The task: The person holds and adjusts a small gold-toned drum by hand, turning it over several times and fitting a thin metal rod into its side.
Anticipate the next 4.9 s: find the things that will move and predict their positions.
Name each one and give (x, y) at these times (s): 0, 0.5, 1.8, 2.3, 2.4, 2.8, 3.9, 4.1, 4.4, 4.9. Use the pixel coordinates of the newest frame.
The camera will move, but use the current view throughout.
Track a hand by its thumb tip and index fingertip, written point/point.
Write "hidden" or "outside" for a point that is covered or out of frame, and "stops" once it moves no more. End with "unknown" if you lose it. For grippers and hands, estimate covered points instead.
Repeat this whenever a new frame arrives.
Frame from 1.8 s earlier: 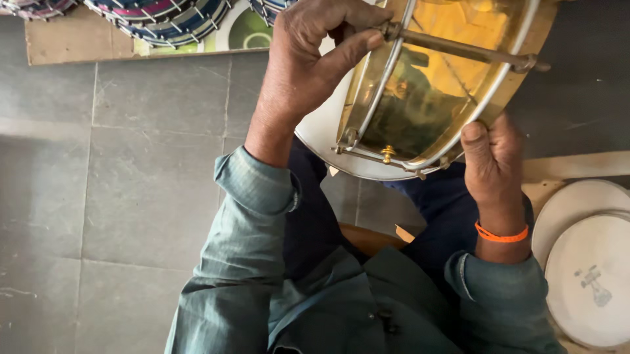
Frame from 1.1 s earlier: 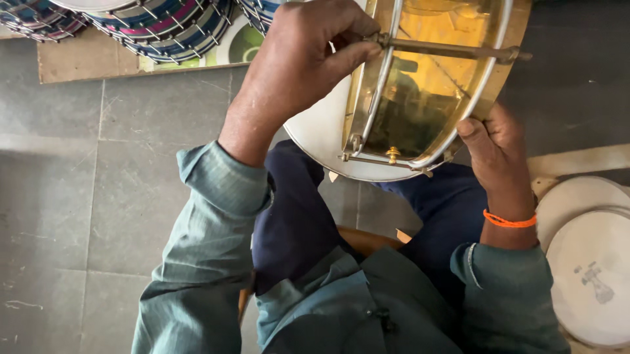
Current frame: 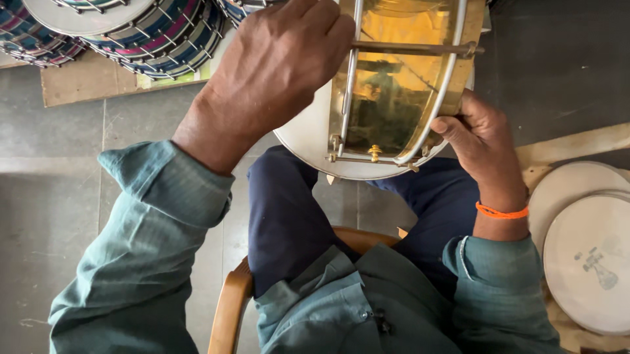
small gold-toned drum: (402, 77) (404, 75) (402, 81) (402, 82) (403, 83) (400, 85) (403, 85) (402, 85) (406, 86) (416, 83)
thin metal tension rod: (408, 47) (394, 54) (404, 47) (399, 50) (395, 55) (401, 42) (415, 61) (415, 59) (416, 60) (424, 54)
left hand: (313, 37)/(314, 44) (330, 54)/(311, 47) (340, 57)/(325, 50) (328, 49)/(319, 43) (325, 45)/(316, 40) (327, 58)/(317, 55) (352, 66)/(344, 54) (344, 67)/(344, 47) (350, 62)/(339, 52) (355, 58)/(343, 54)
right hand: (435, 120)/(429, 109) (442, 120)/(435, 109) (453, 74)/(469, 68) (451, 73)/(467, 72) (453, 75)/(467, 66) (451, 75)/(467, 78) (450, 85)/(464, 79) (450, 83)/(464, 74) (451, 83)/(463, 74) (456, 79)/(464, 60)

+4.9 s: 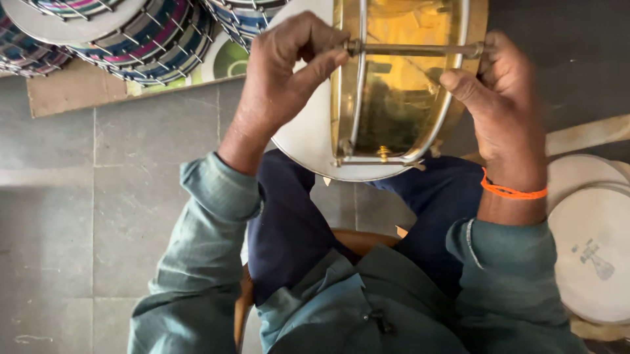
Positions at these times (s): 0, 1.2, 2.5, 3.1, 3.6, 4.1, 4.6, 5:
small gold-toned drum: (408, 79) (428, 71) (429, 66) (381, 84) (381, 84) (381, 84) (396, 71) (338, 69)
thin metal tension rod: (415, 49) (481, 73) (491, 56) (437, 43) (507, 49) (578, 56) outside (454, 76)
left hand: (345, 56)/(333, 51) (401, 126)/(418, 80) (436, 109)/(445, 88) (349, 57)/(359, 21) unknown
right hand: (449, 74)/(456, 54) (424, 120)/(462, 112) (414, 106)/(464, 110) (453, 89)/(465, 71) unknown

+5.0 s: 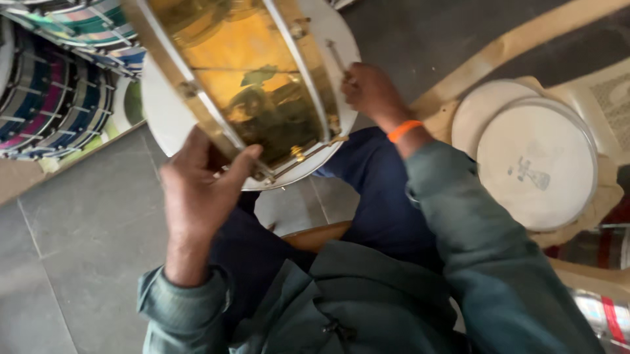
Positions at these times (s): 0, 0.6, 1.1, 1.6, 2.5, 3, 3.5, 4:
small gold-toned drum: (241, 84) (197, 96) (209, 94) (217, 93) (222, 101) (226, 92) (222, 102) (233, 93)
thin metal tension rod: (339, 61) (342, 79) stops
white drumhead: (537, 165) (537, 165) (548, 166) (595, 132) outside (523, 134) (519, 130) (595, 118)
white drumhead: (477, 113) (477, 113) (477, 113) (477, 113) (477, 113) (477, 113) (515, 146) (587, 123)
left hand: (253, 151)/(233, 139) (195, 169)/(171, 153) (184, 167)/(172, 160) (181, 170)/(174, 166) (172, 171)/(179, 174) (183, 165)/(172, 159) (160, 156)/(163, 144) (172, 153)/(171, 142)
right hand: (347, 87)/(352, 84) (466, 118)/(479, 112) (480, 194)/(487, 178) (555, 161)/(549, 145) outside (461, 185)/(481, 148) (491, 179)/(493, 148) (619, 156)/(622, 145)

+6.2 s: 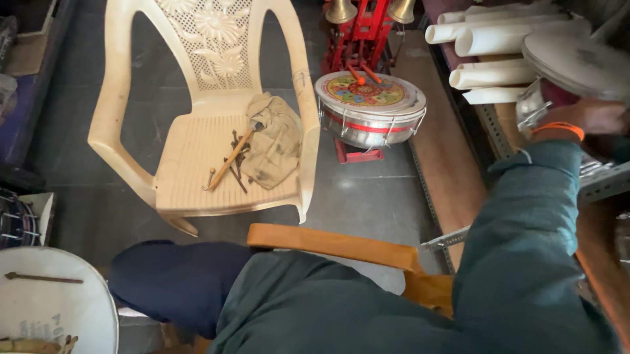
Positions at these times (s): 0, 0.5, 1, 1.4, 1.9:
white drumhead: (578, 63) (571, 46) hidden hidden hidden
white drumhead: (576, 77) (570, 65) hidden hidden hidden
right hand: outside (596, 85)/(629, 91) (443, 78)/(449, 68) (255, 132)/(255, 131) (252, 189)/(257, 185)

